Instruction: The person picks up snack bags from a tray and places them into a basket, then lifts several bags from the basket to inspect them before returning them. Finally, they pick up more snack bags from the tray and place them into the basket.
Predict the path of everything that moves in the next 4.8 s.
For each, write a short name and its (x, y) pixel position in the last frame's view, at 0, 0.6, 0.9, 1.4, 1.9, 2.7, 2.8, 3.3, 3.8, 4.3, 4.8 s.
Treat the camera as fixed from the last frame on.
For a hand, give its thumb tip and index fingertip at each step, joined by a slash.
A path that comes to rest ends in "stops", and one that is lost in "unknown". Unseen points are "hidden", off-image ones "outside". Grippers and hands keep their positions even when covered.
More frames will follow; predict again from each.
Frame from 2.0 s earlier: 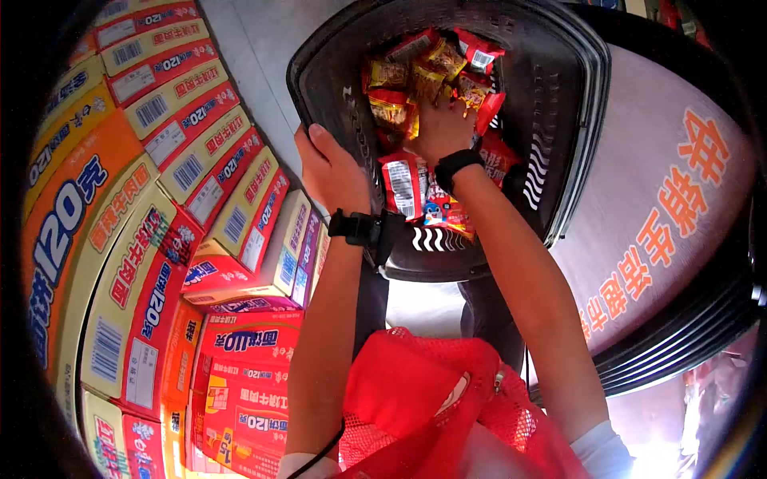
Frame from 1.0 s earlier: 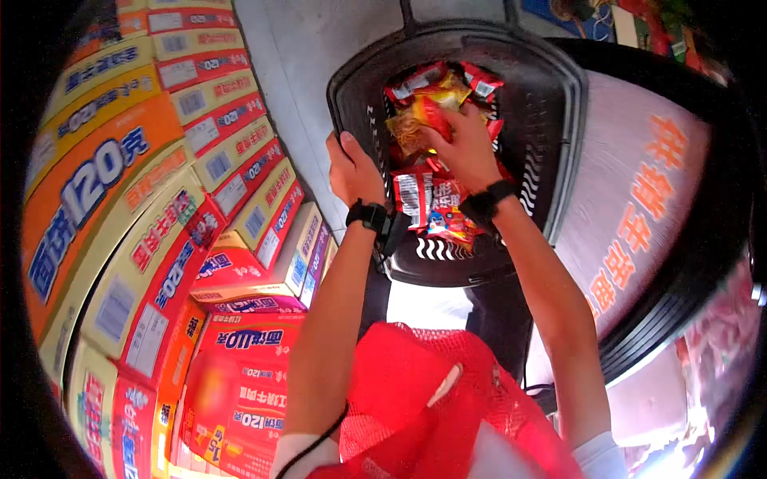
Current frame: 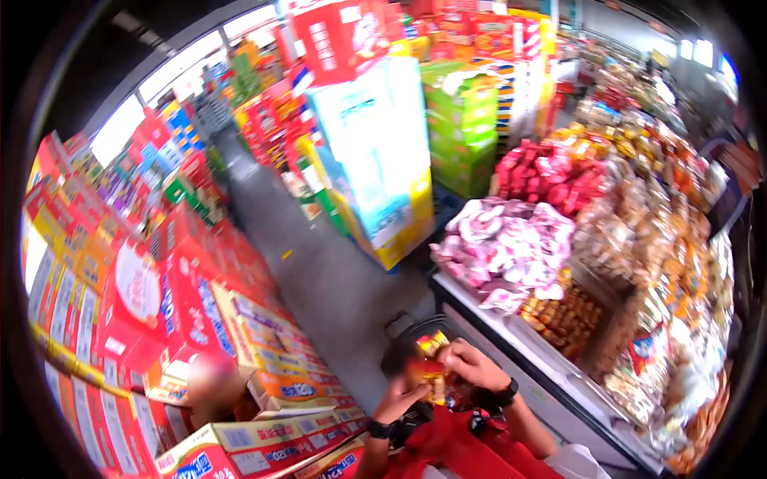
yellow and red snack bags: (429, 381) (462, 361) (438, 356) (422, 366) (422, 368) (400, 351) (396, 348) (397, 373) (365, 378) (370, 378) (386, 392)
yellow and red snack bags: (434, 347) (528, 359) (500, 366) (481, 376) (462, 386) (479, 374) (483, 375) (456, 397) (438, 406) (449, 385) (448, 396)
left hand: (428, 385)/(428, 374) (477, 381)/(474, 358) (444, 373)/(446, 353) (426, 390)/(430, 365) (425, 391)/(430, 367) (402, 379)/(393, 337) (398, 377)/(391, 332) (386, 384)/(395, 355) (365, 388)/(373, 360) (357, 377)/(374, 356) (373, 389)/(391, 368)
right hand: (446, 362)/(443, 363) (529, 369)/(524, 344) (502, 371)/(504, 346) unknown

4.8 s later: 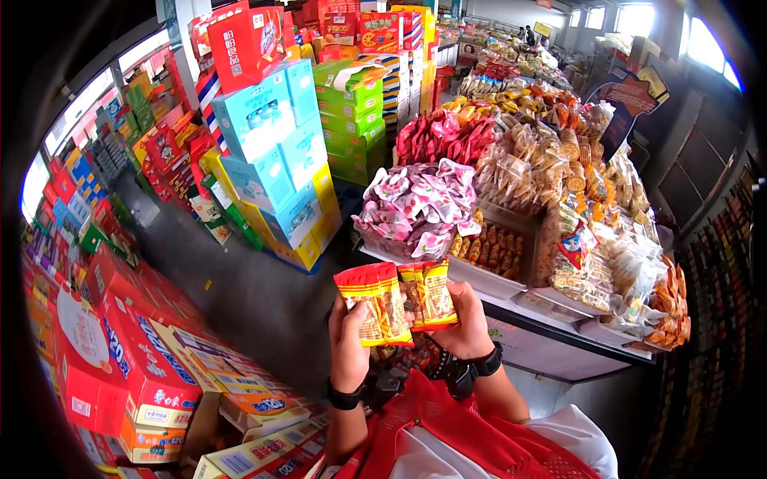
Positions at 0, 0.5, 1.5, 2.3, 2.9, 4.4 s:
yellow and red snack bags: (374, 305) (369, 305) (361, 303) (292, 352) (379, 432) (487, 420)
yellow and red snack bags: (428, 296) (426, 296) (418, 299) (336, 312) (380, 384) (530, 380)
left hand: (361, 304)/(369, 281) (356, 309)/(369, 287) (351, 301)/(349, 282) (299, 348)/(279, 333) (376, 431)/(360, 421) (486, 419)/(485, 391)
right hand: (449, 281)/(418, 274) (448, 285)/(417, 276) (438, 288)/(408, 279) (348, 290)/(316, 302) (382, 366)/(362, 386) (546, 365)/(521, 357)

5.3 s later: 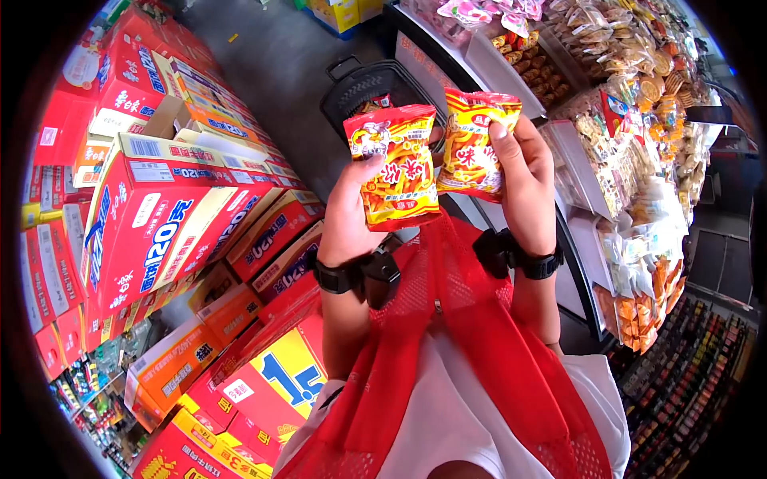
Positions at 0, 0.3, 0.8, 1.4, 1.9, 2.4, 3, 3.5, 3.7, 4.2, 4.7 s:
yellow and red snack bags: (394, 166) (399, 166) (392, 166) (393, 141) (396, 108) (523, 36) (540, 36) (544, 42) (544, 42) (555, 37) hidden
yellow and red snack bags: (476, 144) (464, 155) (461, 152) (455, 143) (458, 107) (547, 55) (541, 54) (555, 50) (555, 50) (556, 50) hidden
left hand: (369, 155)/(405, 137) (371, 146)/(404, 132) (359, 149)/(373, 130) (409, 168)/(389, 124) (406, 132)/(389, 98) (520, 38)/(522, 30) (540, 43)/(543, 35) (542, 45)/(537, 46) (545, 38)/(531, 43) (562, 46)/(550, 49) (389, 38)/(385, 42)
right hand: (499, 126)/(480, 117) (489, 133)/(465, 121) (470, 142)/(456, 117) (462, 129)/(450, 110) (471, 101)/(457, 85) (543, 53)/(550, 56) (540, 57)/(552, 63) (549, 50)/(552, 51) (545, 47)/(550, 50) (549, 48)/(551, 51) (509, 25)/(502, 31)

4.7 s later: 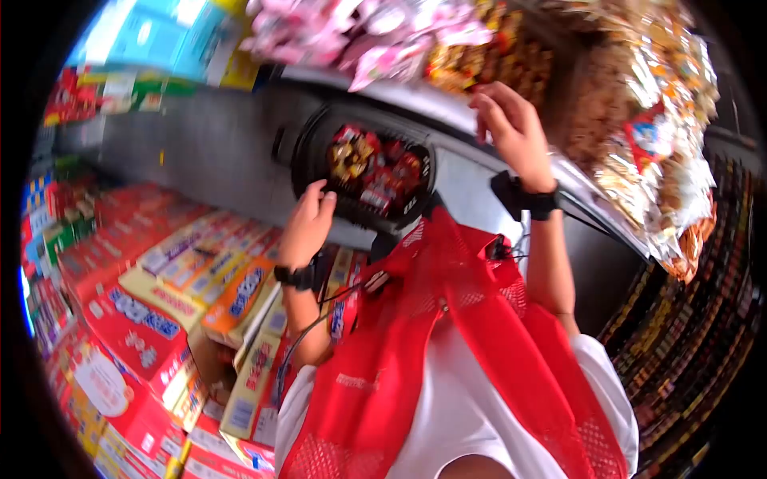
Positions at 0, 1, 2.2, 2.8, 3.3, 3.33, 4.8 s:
yellow and red snack bags: hidden (348, 175) (356, 203) (345, 201) (305, 202) (307, 201) (474, 296)
yellow and red snack bag: hidden (355, 168) (348, 176) (338, 176) (346, 203) (351, 206) (553, 264)
left hand: (329, 192)/(325, 183) (361, 175)/(352, 178) (356, 207)/(356, 199) (338, 201)/(342, 196) (319, 219)/(312, 199) (320, 220)/(311, 198) (485, 320)/(444, 288)
right hand: (481, 98)/(472, 108) (360, 170)/(352, 157) (351, 177)/(351, 167) (339, 177)/(339, 176) (351, 200)/(349, 186) (358, 203)/(355, 188) (560, 274)/(542, 239)

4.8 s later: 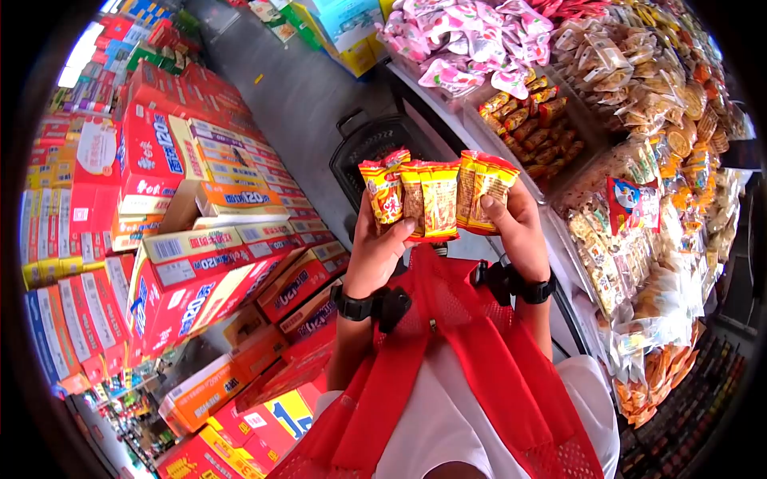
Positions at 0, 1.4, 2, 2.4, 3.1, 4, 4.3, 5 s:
yellow and red snack bags: (413, 196) (399, 191) (413, 197) (407, 200) (406, 207) hidden hidden (424, 210)
left hand: (412, 222)/(396, 179) (394, 217)/(379, 173) (406, 222)/(396, 184) (401, 223)/(390, 185) (399, 233)/(387, 194) unknown
right hand: (487, 197)/(482, 168) (487, 184)/(477, 162) (514, 185)/(492, 165) (509, 184)/(484, 168) (515, 200)/(486, 168) (513, 193)/(481, 171) (512, 194)/(480, 174) (466, 203)/(468, 178)

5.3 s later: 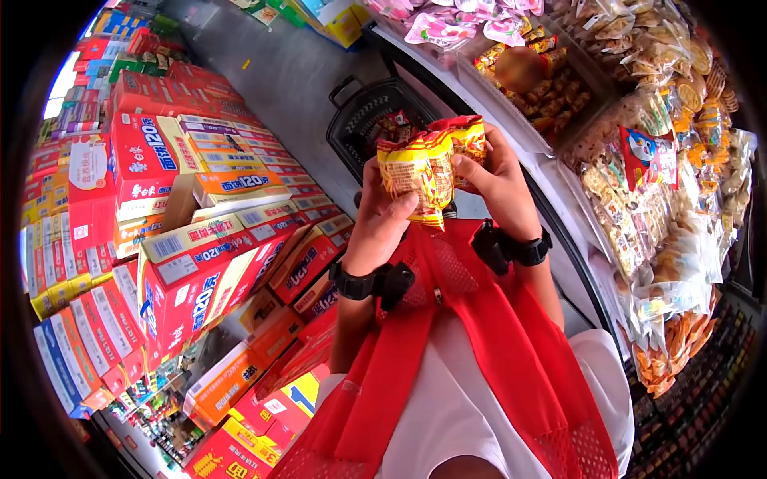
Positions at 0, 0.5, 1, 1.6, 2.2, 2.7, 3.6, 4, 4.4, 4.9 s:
yellow and red snack bags: (415, 175) (409, 178) (407, 183) (411, 186) (412, 195) (378, 176) (310, 101) (310, 98) (303, 103) (302, 104)
yellow and red snack bag: (465, 144) (465, 141) (454, 146) (475, 160) (467, 164) (437, 153) (380, 95) (356, 97) (338, 95) (334, 91)
left hand: (416, 194)/(400, 153) (402, 190)/(395, 149) (388, 191)/(395, 156) (407, 206)/(392, 164) (392, 209)/(392, 174) (342, 188)/(363, 162) (278, 101)/(317, 87) (281, 100)/(319, 86) (277, 103)/(313, 90) (280, 108)/(315, 82)
right hand: (459, 155)/(459, 126) (459, 155)/(463, 125) (451, 166)/(451, 129) (465, 170)/(467, 142) (451, 177)/(464, 146) (463, 137)/(436, 122) (363, 91)/(416, 67) (358, 94)/(390, 71) (337, 93)/(353, 78) (332, 96)/(346, 83)

